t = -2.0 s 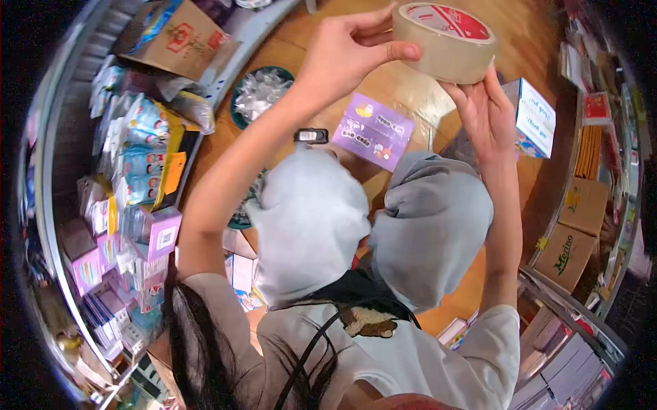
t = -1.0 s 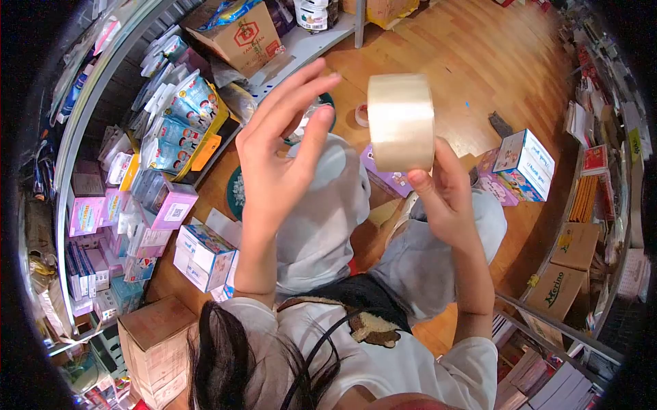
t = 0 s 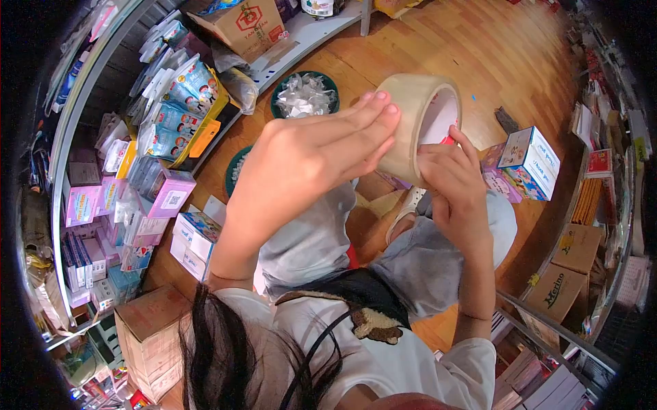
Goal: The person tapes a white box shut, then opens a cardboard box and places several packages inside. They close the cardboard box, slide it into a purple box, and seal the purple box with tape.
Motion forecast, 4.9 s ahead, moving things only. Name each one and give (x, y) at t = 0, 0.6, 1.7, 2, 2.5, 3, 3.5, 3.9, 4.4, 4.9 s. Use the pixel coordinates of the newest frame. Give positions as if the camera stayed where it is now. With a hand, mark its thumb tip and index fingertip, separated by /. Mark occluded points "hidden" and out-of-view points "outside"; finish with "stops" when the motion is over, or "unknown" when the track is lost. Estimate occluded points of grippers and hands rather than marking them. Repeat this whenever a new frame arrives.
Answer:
large roll of clear packing tape: (416, 129) (414, 134) (410, 129) (406, 131) (404, 135) (398, 140) (398, 145) (399, 140) (394, 145) (401, 140)
left hand: (369, 142)/(392, 111) (364, 155)/(391, 118) (384, 124)/(386, 111) (376, 128)/(383, 110) (380, 139)/(385, 121) (365, 118)/(369, 117) (369, 120)/(371, 124) (369, 130)/(378, 106) (355, 146)/(371, 125) (366, 127)/(379, 113)
right hand: (426, 178)/(409, 160) (427, 187)/(405, 162) (417, 177)/(416, 150) (411, 179)/(412, 149) (403, 178)/(409, 150) (395, 186)/(396, 156) (391, 189)/(394, 161) (398, 184)/(398, 156) (406, 191)/(395, 158) (410, 185)/(399, 155)

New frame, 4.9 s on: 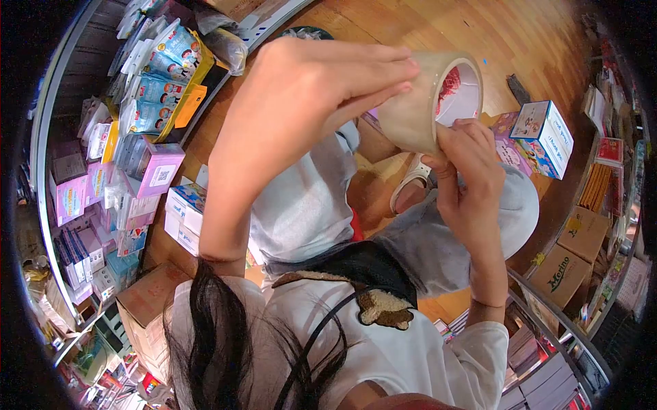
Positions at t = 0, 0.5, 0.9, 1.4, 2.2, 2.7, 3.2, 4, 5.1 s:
large roll of clear packing tape: (429, 104) (422, 101) (457, 80) (390, 134) (388, 146) (390, 154) (386, 154) (391, 143) (442, 80)
left hand: (385, 84)/(403, 65) (383, 77)/(400, 58) (424, 121)/(421, 90) (349, 83)/(368, 120) (362, 107)/(374, 105) (374, 131)/(392, 126) (367, 122)/(383, 121) (337, 68)/(370, 60) (404, 122)/(415, 80)
right hand: (434, 159)/(425, 123) (435, 153)/(432, 121) (431, 155)/(442, 116) (491, 127)/(527, 113) (429, 117)/(436, 124) (426, 119)/(421, 130) (431, 119)/(428, 129) (424, 187)/(428, 146) (440, 141)/(466, 120)

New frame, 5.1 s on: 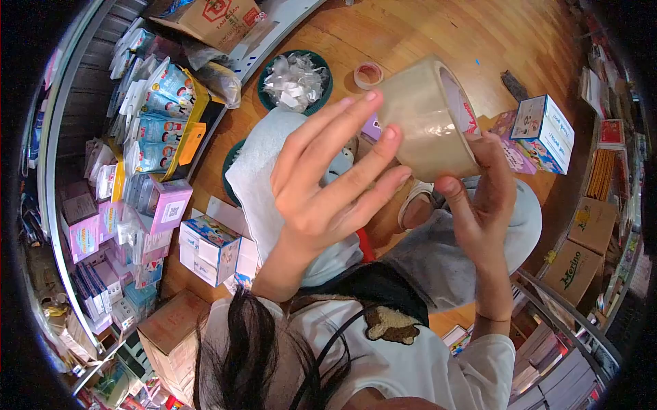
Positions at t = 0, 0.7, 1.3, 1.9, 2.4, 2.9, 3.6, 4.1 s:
large roll of clear packing tape: (427, 119) (430, 121) (432, 136) (444, 127) (458, 125) (424, 143) (409, 140) (425, 165)
left hand: (392, 168)/(397, 130) (398, 160)/(405, 153) (402, 173)/(422, 155) (397, 162)/(437, 124) (406, 158)/(437, 122) (413, 150)/(414, 109) (401, 148)/(396, 117) (421, 198)/(412, 109)
right hand: (430, 181)/(455, 155) (430, 176)/(454, 155) (436, 169)/(449, 144) (527, 147)/(460, 110) (553, 142)/(478, 107) (506, 144)/(449, 120) (408, 192)/(412, 171) (445, 189)/(424, 162)

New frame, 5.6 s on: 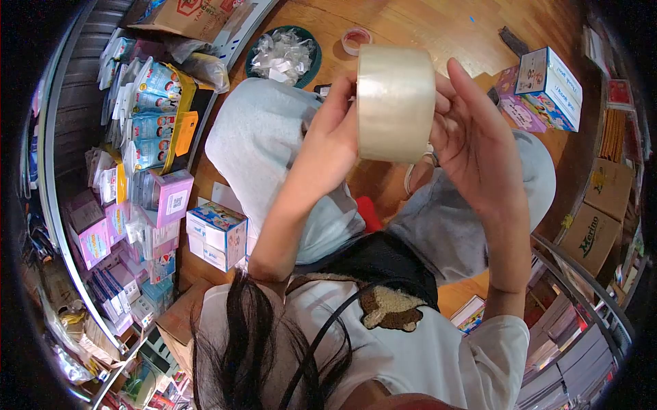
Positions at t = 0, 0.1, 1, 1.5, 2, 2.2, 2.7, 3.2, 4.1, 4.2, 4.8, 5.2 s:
large roll of clear packing tape: (395, 104) (398, 99) (423, 106) (435, 107) (439, 107) (439, 106) (440, 104) (433, 111) stops
left hand: (372, 93)/(378, 76) (368, 95)/(370, 79) (384, 119)/(425, 74) (393, 113)/(429, 79) (398, 110)/(432, 80) (400, 109)/(430, 80) (399, 101)/(431, 75) (393, 106)/(418, 77) (401, 113)/(417, 83) (402, 115)/(415, 84) (398, 110)/(414, 85) (395, 108)/(407, 83)
right hand: (477, 71)/(423, 62) (420, 114)/(392, 74) (410, 144)/(410, 91) (418, 145)/(422, 95) (418, 142)/(422, 105) (419, 141)/(424, 105) (419, 140)/(430, 120) (412, 141)/(415, 102) (415, 140)/(427, 122) (413, 139)/(426, 124) (413, 138)/(415, 117) (413, 135)/(427, 122)

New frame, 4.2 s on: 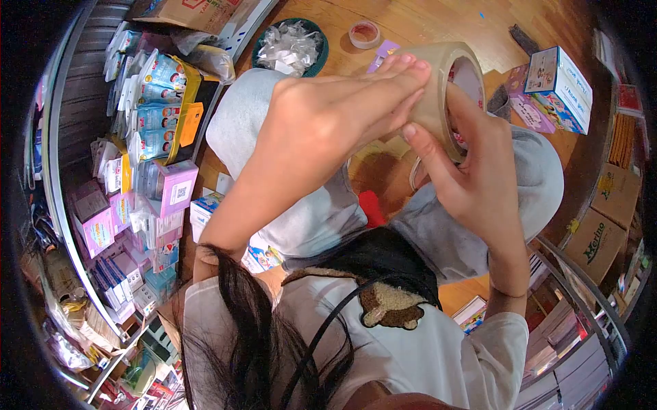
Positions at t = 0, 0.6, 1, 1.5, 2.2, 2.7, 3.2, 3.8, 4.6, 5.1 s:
large roll of clear packing tape: (437, 99) (431, 103) (434, 100) (437, 102) (439, 101) (424, 102) (425, 101) (397, 108) (418, 140) (440, 114)
left hand: (400, 106)/(413, 73) (396, 101)/(412, 75) (393, 99)/(405, 73) (395, 103)/(403, 85) (403, 93)/(405, 77) (405, 94)/(402, 72) (395, 61)/(389, 61) (352, 33)/(339, 35) (323, 18)/(316, 8) (332, 86)/(327, 70)
right hand: (411, 132)/(426, 117) (413, 131)/(415, 110) (412, 128)/(427, 115) (416, 128)/(421, 107) (415, 127)/(418, 105) (404, 124)/(406, 97) (399, 124)/(406, 100) (480, 72)/(486, 24) (457, 139)/(426, 49) (466, 133)/(458, 42)

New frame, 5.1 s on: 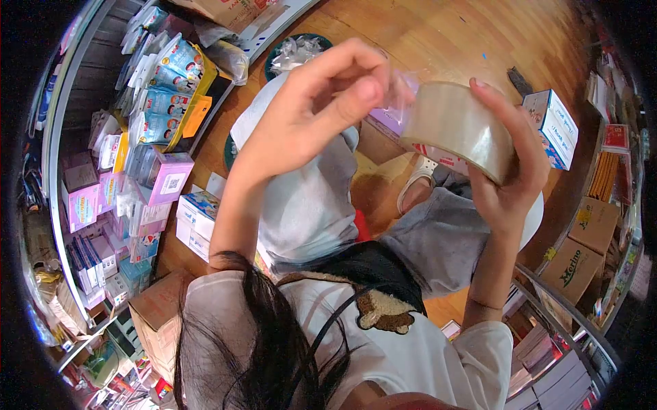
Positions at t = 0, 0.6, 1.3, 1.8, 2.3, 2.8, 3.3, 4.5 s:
large roll of clear packing tape: (459, 131) (455, 128) (445, 72) (426, 63) (413, 57) (417, 58) (410, 68) (383, 68)
left hand: (394, 96)/(383, 85) (404, 92)/(401, 65) (395, 46)/(390, 51) unknown
right hand: (470, 151)/(478, 84) (478, 151)/(471, 91) (463, 94)/(452, 38) unknown

